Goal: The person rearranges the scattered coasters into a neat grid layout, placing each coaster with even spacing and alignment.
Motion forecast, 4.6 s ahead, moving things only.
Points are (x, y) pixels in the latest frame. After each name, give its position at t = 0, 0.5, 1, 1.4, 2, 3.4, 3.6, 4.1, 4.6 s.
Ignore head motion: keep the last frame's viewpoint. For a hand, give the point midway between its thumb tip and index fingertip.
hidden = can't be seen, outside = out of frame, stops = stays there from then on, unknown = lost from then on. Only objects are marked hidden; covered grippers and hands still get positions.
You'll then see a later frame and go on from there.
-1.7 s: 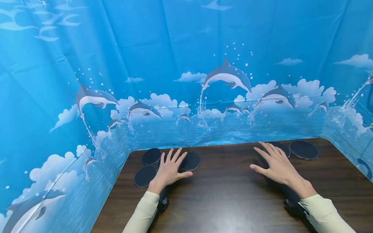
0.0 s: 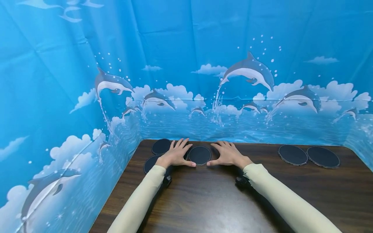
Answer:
round black coaster: (200, 155) (199, 155) (200, 155) (201, 155) (213, 161) (216, 172) stops
left hand: (190, 153) (190, 154) (191, 156) (193, 155) (203, 160) (207, 172) (207, 172) (206, 172) (198, 165)
right hand: (205, 153) (200, 156) (200, 155) (201, 154) (213, 161) (217, 172) (217, 173) (218, 173) (217, 167)

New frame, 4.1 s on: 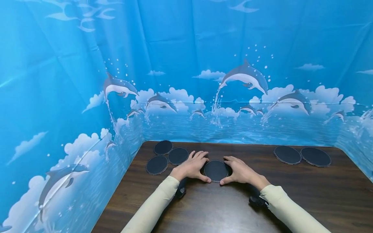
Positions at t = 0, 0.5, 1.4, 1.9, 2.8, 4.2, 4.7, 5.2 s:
round black coaster: (178, 156) (178, 156) (178, 156) (178, 156) (179, 157) (186, 154) (207, 151) (227, 156)
left hand: (206, 170) (198, 164) (172, 158) (169, 157) (172, 155) (179, 154) (199, 151) (220, 155)
right hand: (217, 171) (216, 165) (193, 154) (190, 154) (179, 157) (187, 154) (207, 151) (229, 156)

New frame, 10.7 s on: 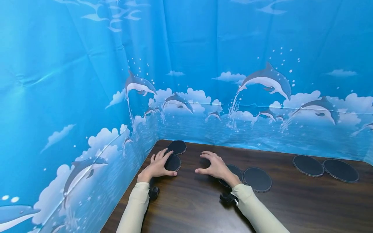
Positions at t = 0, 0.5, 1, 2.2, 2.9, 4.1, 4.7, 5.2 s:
round black coaster: (171, 163) (171, 163) (171, 163) (171, 164) (172, 161) (202, 156) (229, 158) (253, 165)
left hand: (170, 162) (165, 162) (163, 164) (161, 165) (162, 163) (192, 157) (218, 157) (241, 163)
right hand: (194, 163) (185, 164) (176, 166) (173, 165) (174, 163) (206, 157) (233, 160) (258, 167)

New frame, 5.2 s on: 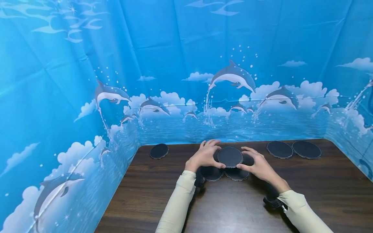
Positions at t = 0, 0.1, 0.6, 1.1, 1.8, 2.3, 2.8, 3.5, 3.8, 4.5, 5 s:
round black coaster: (230, 157) (233, 158) (249, 162) (261, 165) (263, 167) stops
left hand: (219, 157) (223, 159) (239, 163) (249, 167) (252, 171) (252, 171) (251, 170) (239, 161) (219, 157) (174, 154) (155, 153)
right hand: (234, 159) (238, 160) (255, 162) (266, 167) (268, 170) (267, 171) (267, 171) (259, 161) (243, 156) (205, 148) (187, 148)

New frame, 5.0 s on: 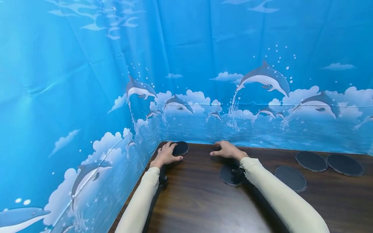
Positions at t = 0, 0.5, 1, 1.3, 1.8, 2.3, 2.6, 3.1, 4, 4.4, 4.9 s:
round black coaster: (180, 148) (180, 148) (180, 148) (180, 148) (180, 149) (180, 148) (183, 147) (191, 146) (212, 152) (219, 161) (226, 179)
left hand: (175, 150) (170, 150) (169, 151) (169, 151) (170, 151) (171, 151) (174, 151) (181, 148) (200, 154) (206, 165) (213, 181)
right hand: (208, 149) (194, 151) (186, 151) (183, 150) (183, 149) (182, 148) (186, 148) (194, 148) (217, 155) (224, 166) (233, 186)

